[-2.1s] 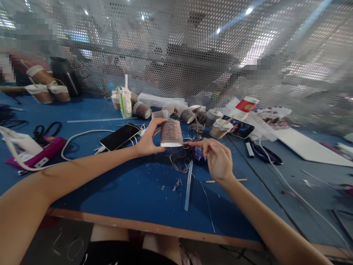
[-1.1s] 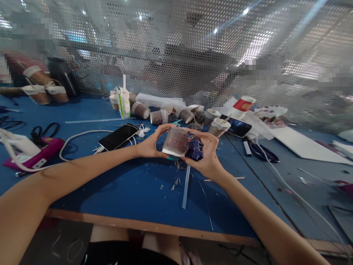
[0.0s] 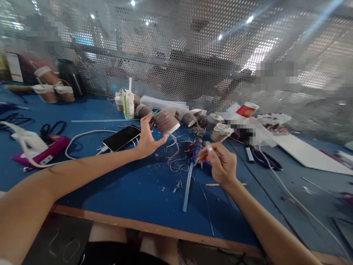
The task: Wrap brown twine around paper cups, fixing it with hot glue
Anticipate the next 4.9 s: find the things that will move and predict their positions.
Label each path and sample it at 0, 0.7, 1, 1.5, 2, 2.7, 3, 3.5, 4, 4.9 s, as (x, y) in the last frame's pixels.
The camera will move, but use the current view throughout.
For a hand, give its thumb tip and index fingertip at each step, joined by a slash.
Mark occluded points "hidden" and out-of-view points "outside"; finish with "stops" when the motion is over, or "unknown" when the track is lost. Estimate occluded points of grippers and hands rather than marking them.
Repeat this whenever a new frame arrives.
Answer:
blue hot glue gun: (197, 153) (197, 153) (199, 147) (213, 145) (213, 146) (211, 148) (207, 150) (201, 152) (200, 153) (212, 146)
left hand: (167, 136)/(155, 115) (166, 139)/(159, 116) (167, 138)/(160, 115) (168, 139)/(157, 118) stops
right hand: (205, 145)/(201, 152) (197, 162)/(202, 157) (200, 151)/(205, 149) (197, 146)/(203, 156) (197, 147)/(204, 164) (195, 152)/(204, 168) (192, 154)/(200, 165) (188, 158)/(196, 165) (189, 159)/(197, 167) (199, 150)/(204, 158)

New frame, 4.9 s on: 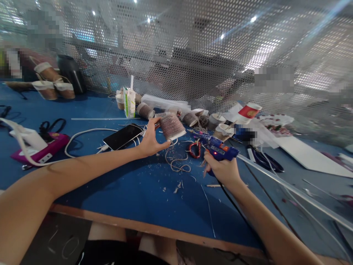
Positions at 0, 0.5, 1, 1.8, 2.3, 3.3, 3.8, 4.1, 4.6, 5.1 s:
twine-wrapped paper cup: (173, 127) (174, 127) (175, 131) (177, 137) (176, 139) (177, 138) stops
blue hot glue gun: (217, 147) (199, 154) stops
loose brown twine strand: (177, 161) (177, 161) (176, 160) (192, 159) (193, 165) stops
left hand: (171, 141)/(162, 118) (171, 143)/(162, 118) (172, 146)/(169, 119) (170, 148)/(171, 124) (172, 148)/(173, 125) (173, 151)/(175, 125) (175, 151)/(175, 124) (175, 151)/(175, 125) (171, 148)/(171, 123) (172, 150)/(170, 125)
right hand: (202, 151)/(206, 159) (200, 162)/(208, 140) (191, 146)/(189, 162) (199, 142)/(207, 150) (219, 143)/(217, 148) (207, 147)/(204, 158) (209, 150)/(205, 158) (193, 155)/(192, 162) (219, 145)/(214, 159) (217, 141)/(215, 155)

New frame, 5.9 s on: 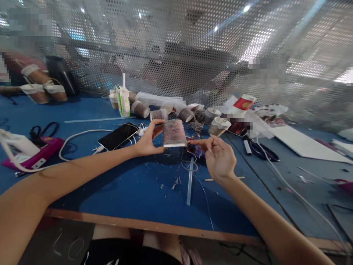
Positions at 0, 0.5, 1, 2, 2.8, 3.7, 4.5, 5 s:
twine-wrapped paper cup: (174, 133) (178, 136) (177, 143) (163, 123) (165, 129) (165, 129) (165, 128) (166, 127)
blue hot glue gun: (196, 150) (196, 150) (196, 150) (212, 136) (197, 147) (198, 148) (201, 144) (194, 151)
loose brown twine strand: (189, 160) (176, 170) stops
left hand: (168, 149)/(165, 124) (169, 154)/(169, 124) (171, 158)/(176, 125) (164, 136)/(158, 113) (166, 141)/(163, 117) (165, 140)/(162, 117) (168, 140)/(162, 116) (168, 141)/(160, 114)
right hand: (212, 137)/(210, 150) (192, 155)/(207, 127) (180, 155)/(191, 129) (201, 140)/(207, 143) (182, 155)/(185, 154) (188, 152)/(194, 156) (192, 149)/(198, 154) (199, 155)/(209, 139)

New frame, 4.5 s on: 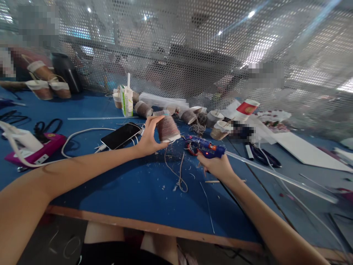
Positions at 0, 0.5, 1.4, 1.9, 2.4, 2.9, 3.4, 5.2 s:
twine-wrapped paper cup: (168, 129) (170, 128) (173, 134) stops
blue hot glue gun: (206, 147) (199, 154) stops
loose brown twine strand: (178, 172) (178, 172) (185, 162) (190, 150) (189, 152) stops
left hand: (171, 142)/(166, 117) (171, 142)/(164, 115) (172, 148)/(170, 121) stops
right hand: (195, 152)/(201, 157) (201, 158)/(212, 142) (213, 141)/(213, 152) (206, 138)/(212, 147) unknown

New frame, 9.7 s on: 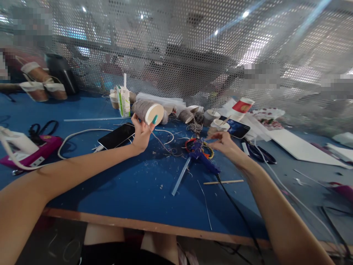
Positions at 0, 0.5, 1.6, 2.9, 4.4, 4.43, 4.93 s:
twine-wrapped paper cup: (149, 113) (167, 122) (166, 127) (167, 125) (173, 131) (173, 131) (174, 134)
blue hot glue gun: (198, 154) (199, 152) (197, 154) (209, 146) (196, 151) stops
loose brown twine strand: (170, 149) (170, 149) (170, 149) (170, 149) (185, 149) (185, 149) (184, 156)
left hand: (155, 123)/(142, 109) (168, 137)/(156, 111) (167, 141)/(164, 116) (167, 140)/(158, 116) (170, 145)/(166, 121) (171, 146)/(167, 122) (170, 148)/(169, 124)
right hand: (205, 144)/(212, 137) (205, 160)/(206, 154) (184, 157)/(189, 162) (191, 150)/(199, 157) (210, 138)/(206, 145) (212, 138)/(208, 144) (200, 138)/(206, 147)

